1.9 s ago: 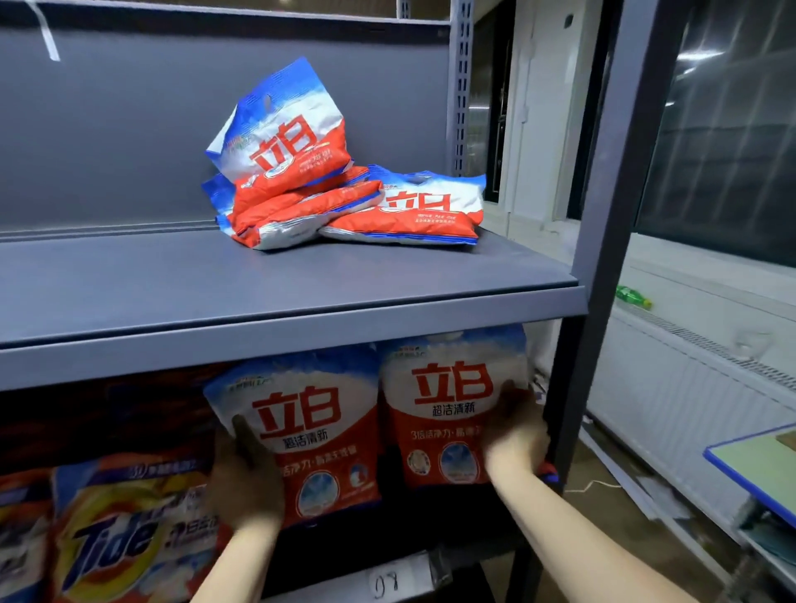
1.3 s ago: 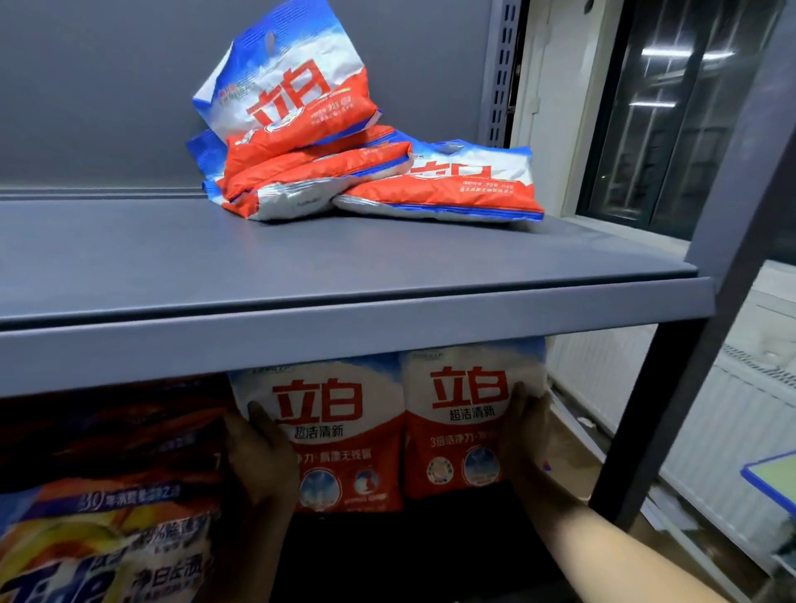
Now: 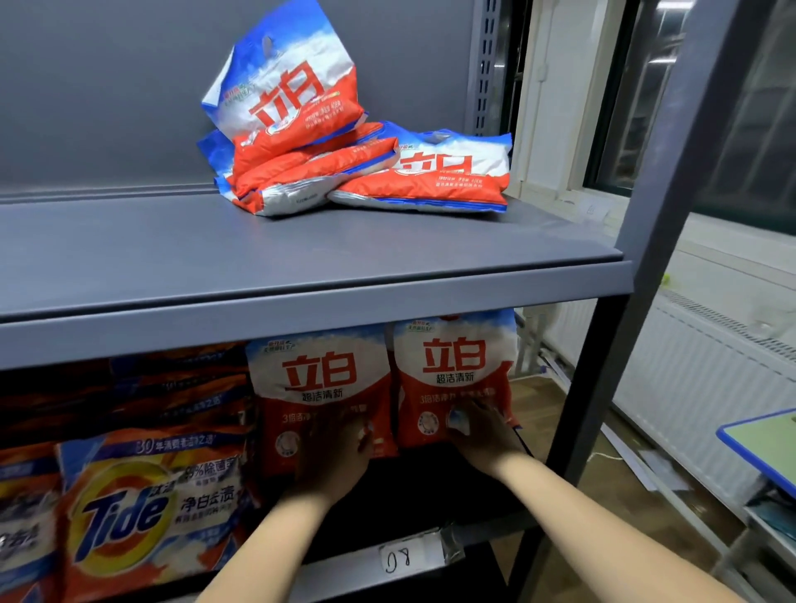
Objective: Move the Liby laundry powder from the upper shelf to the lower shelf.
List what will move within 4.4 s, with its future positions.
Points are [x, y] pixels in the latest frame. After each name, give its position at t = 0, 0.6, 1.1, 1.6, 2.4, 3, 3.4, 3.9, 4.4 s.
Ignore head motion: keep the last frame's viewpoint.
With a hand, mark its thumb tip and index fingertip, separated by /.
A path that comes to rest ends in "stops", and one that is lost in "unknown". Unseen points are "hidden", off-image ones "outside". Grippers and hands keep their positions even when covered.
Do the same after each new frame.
red, white and blue Liby powder bag: [286, 97] [286, 97] [286, 97] [290, 97] [299, 103] [279, 95] [217, 72] [270, 349] [314, 446]
red, white and blue Liby powder bag: [430, 172] [430, 172] [430, 172] [430, 174] [447, 166] [499, 50] [616, 4] [551, 308] [481, 408]
left hand: [374, 428]/[373, 411] [400, 469]/[382, 458] [352, 228]/[329, 218] [274, 115]/[273, 128] [244, 97]/[256, 99] [129, 38]/[153, 85] [7, 75]/[37, 105] [22, 355]/[117, 440] [195, 448]/[219, 477]
right hand: [440, 424]/[448, 396] [490, 460]/[481, 421] [492, 294]/[476, 247] [466, 147]/[483, 173] [499, 136]/[484, 136] outside/[580, 44] outside [752, 295]/[721, 327] [571, 377]/[553, 405]

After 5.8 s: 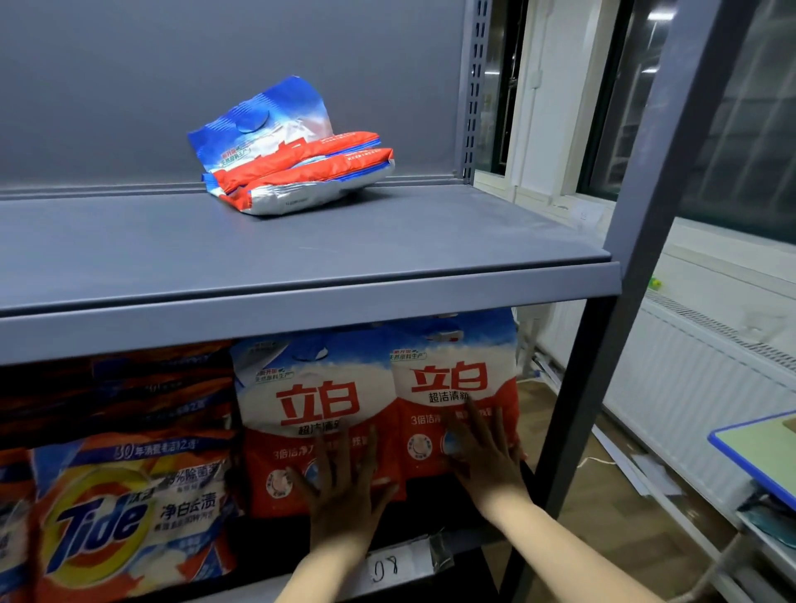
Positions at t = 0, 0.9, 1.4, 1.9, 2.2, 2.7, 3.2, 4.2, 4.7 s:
red, white and blue Liby powder bag: [280, 147] [280, 147] [280, 147] [280, 147] [280, 147] [267, 128] [299, 98] [405, 79] [542, 205]
red, white and blue Liby powder bag: [305, 184] [305, 184] [305, 184] [305, 184] [305, 184] [305, 184] [305, 186] [217, 80] [161, 65]
left hand: [395, 473]/[366, 433] [379, 461]/[375, 456] [351, 360]/[349, 376] [195, 139]/[193, 156] [230, 148]/[214, 163] [244, 154]/[222, 149] [244, 111]/[246, 96] [173, 77]/[194, 103] outside
right hand: [443, 457]/[445, 405] [463, 486]/[461, 454] [449, 414]/[446, 399] [372, 126]/[378, 152] [363, 135]/[374, 151] [331, 169]/[352, 177] [378, 156]/[411, 145] outside/[502, 7] [708, 79]/[664, 103]

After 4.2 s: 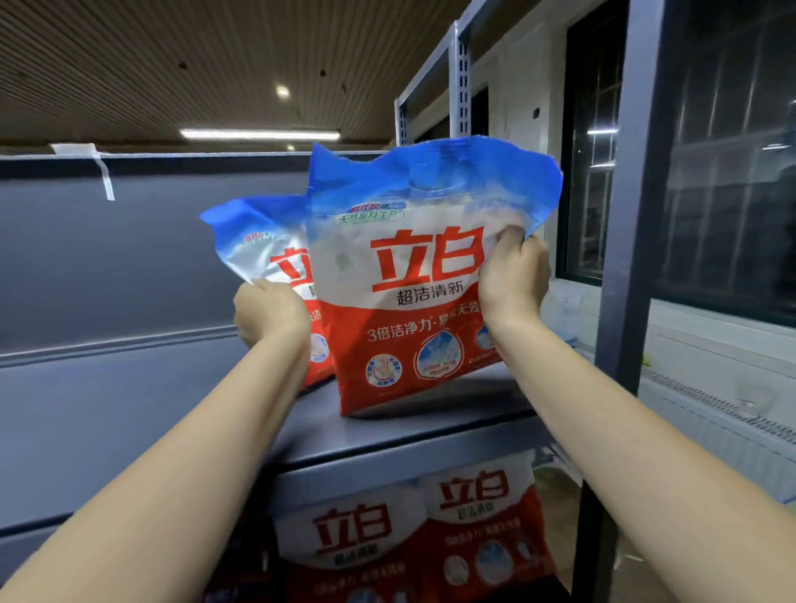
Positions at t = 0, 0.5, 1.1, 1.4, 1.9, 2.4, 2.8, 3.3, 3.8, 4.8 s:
red, white and blue Liby powder bag: [425, 276] [534, 365] [542, 513] [523, 569] [486, 554] [487, 540] [486, 546] [490, 547] [486, 540] [484, 559]
red, white and blue Liby powder bag: [289, 286] [283, 320] [281, 525] outside outside outside outside outside [351, 591] [335, 587]
left hand: [255, 284]/[263, 292] [148, 314]/[163, 330] [89, 575]/[134, 561] outside outside [275, 593]/[285, 602] outside [297, 588]/[259, 589] outside outside/[366, 600]
right hand: [523, 224]/[493, 247] [636, 300]/[611, 322] [653, 428]/[632, 466] [615, 498]/[587, 520] [568, 526]/[553, 521] [539, 492]/[526, 490] [525, 491]/[514, 495] [486, 565]/[516, 497] outside/[480, 542] outside/[472, 559]

